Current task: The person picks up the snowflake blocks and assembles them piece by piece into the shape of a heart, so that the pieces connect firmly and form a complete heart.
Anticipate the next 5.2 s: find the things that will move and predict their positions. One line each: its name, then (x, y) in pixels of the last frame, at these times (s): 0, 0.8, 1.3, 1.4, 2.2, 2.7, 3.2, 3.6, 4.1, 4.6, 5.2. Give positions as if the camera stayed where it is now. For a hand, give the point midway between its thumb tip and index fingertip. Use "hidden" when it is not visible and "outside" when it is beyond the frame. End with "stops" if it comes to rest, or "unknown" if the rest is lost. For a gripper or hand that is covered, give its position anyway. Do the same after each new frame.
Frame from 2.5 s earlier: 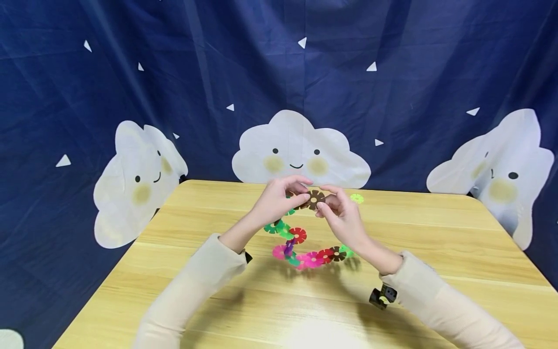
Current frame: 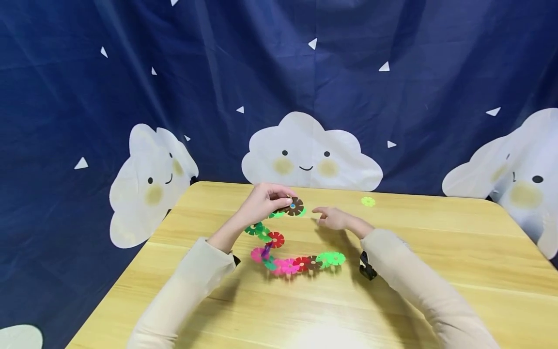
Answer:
multicolored snowflake block assembly: (276, 241) (275, 242) (278, 244) (279, 243) (283, 243) (290, 245) (296, 247) (296, 252) (295, 250) stops
green snowflake block: (302, 212) (306, 214) (316, 228) (316, 230) (324, 212) (330, 204) (327, 205) (323, 211) stops
left hand: (293, 200) (294, 202) (295, 202) (296, 203) (299, 199) (306, 199) (314, 199) stops
right hand: (313, 217) (306, 224) (313, 230) (314, 233) (321, 210) (329, 201) (332, 206) (330, 211) (328, 207) stops

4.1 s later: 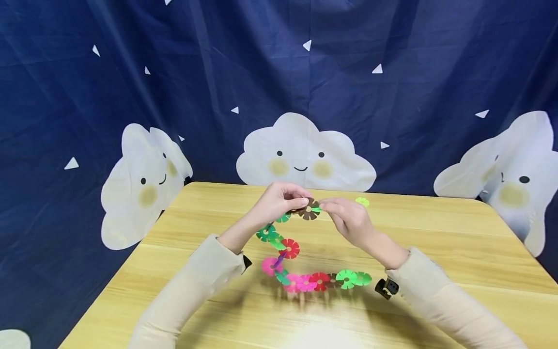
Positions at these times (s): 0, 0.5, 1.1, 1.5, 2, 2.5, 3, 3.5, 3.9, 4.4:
multicolored snowflake block assembly: (289, 250) (291, 247) (291, 246) (288, 243) (286, 240) (274, 241) (274, 244) stops
green snowflake block: (316, 208) (318, 207) (316, 208) (315, 208) (314, 208) (305, 209) (305, 212) (308, 217) stops
yellow snowflake block: (363, 202) (363, 202) (363, 202) (363, 202) (363, 202) (363, 202) (362, 201) (359, 203) (356, 211) (351, 224)
left hand: (309, 201) (307, 199) (308, 202) (315, 212) (317, 215) (305, 215) (306, 218) (308, 224) stops
right hand: (322, 207) (324, 205) (322, 207) (319, 209) (320, 209) (358, 189) (364, 199) (359, 207) (357, 215) (350, 227)

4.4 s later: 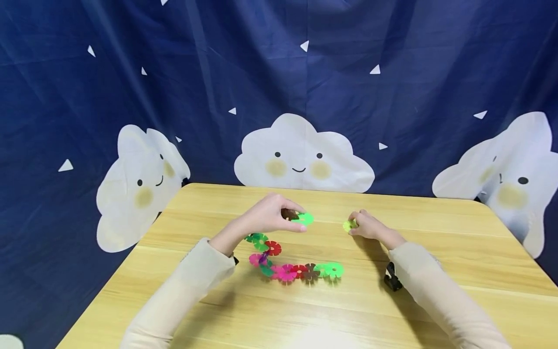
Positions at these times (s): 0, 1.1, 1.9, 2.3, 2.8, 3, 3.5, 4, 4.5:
multicolored snowflake block assembly: (273, 250) (279, 245) (283, 244) (284, 248) (289, 250) (288, 249) (279, 246) (271, 241) (252, 239)
green snowflake block: (305, 219) (309, 213) (308, 208) (309, 208) (306, 208) (303, 210) (299, 212) (293, 207) (276, 206)
yellow snowflake block: (349, 226) (330, 209) (319, 206) (319, 205) (314, 206) (312, 205) (309, 205) (304, 201) (285, 200)
left hand: (305, 225) (310, 220) (310, 215) (308, 213) (305, 208) (303, 200) (310, 201) (303, 194) (286, 194)
right hand: (349, 229) (329, 206) (316, 204) (321, 203) (318, 204) (317, 203) (313, 203) (313, 200) (313, 204)

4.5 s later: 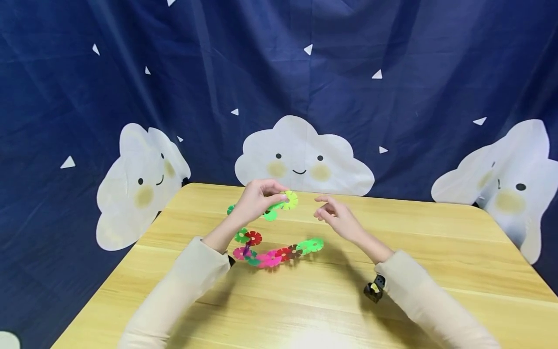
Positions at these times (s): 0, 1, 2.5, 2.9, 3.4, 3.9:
multicolored snowflake block assembly: (254, 239) (232, 244) (244, 248) (243, 248) (252, 251) (257, 254)
green snowflake block: (277, 207) (262, 215) (274, 220) (272, 218) (280, 217) (287, 216)
yellow snowflake block: (289, 200) (272, 211) (285, 215) (284, 214) (292, 213) (299, 213)
green snowflake block: (271, 216) hidden (304, 240) (306, 221) (310, 210) (309, 213)
left hand: (287, 195) (271, 206) (284, 209) (283, 209) (291, 209) (297, 208)
right hand: (314, 206) (268, 221) (303, 243) (304, 220) (313, 211) (316, 215)

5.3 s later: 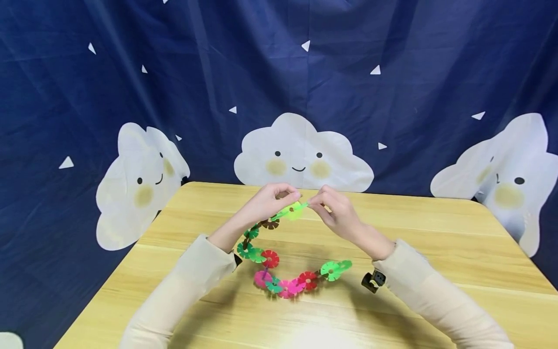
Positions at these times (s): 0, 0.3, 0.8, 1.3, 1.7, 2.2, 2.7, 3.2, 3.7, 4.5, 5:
multicolored snowflake block assembly: (269, 259) (261, 256) (258, 257) (249, 255) (240, 252) (236, 251) (238, 253) (249, 253) (251, 254) (256, 251) (259, 248)
yellow snowflake block: (294, 210) (288, 208) (284, 208) (278, 207) (271, 206) (265, 205) (266, 204) (275, 205) (279, 207) (288, 208) (291, 209)
green snowflake block: (302, 206) (298, 203) (296, 203) (294, 205) (288, 206) (282, 206) (282, 205) (289, 205) (294, 208) (303, 211) (306, 211)
blue snowflake block: (286, 201) (286, 201) (286, 201) (286, 201) (286, 201) (286, 201) (290, 217) (311, 242) (315, 235) (327, 207) (331, 209)
left hand: (300, 199) (301, 208) (299, 209) (293, 208) (286, 210) (281, 211) (282, 208) (290, 210) (294, 214) (303, 216) (308, 215)
right hand: (308, 205) (303, 205) (299, 206) (300, 198) (296, 201) (283, 208) (293, 222) (308, 243) (311, 234) (321, 204) (324, 205)

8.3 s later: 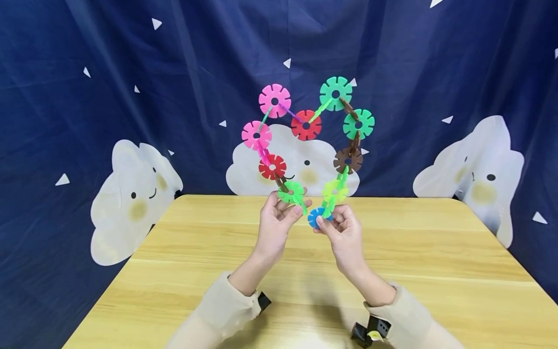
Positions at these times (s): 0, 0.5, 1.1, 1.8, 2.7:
multicolored snowflake block assembly: (306, 127) (296, 129) (283, 136) (327, 138) (319, 139)
green snowflake block: (344, 176) (339, 175) (330, 171) (350, 186) (348, 187)
right hand: (320, 216) (321, 215) (319, 213) (325, 222) (336, 209)

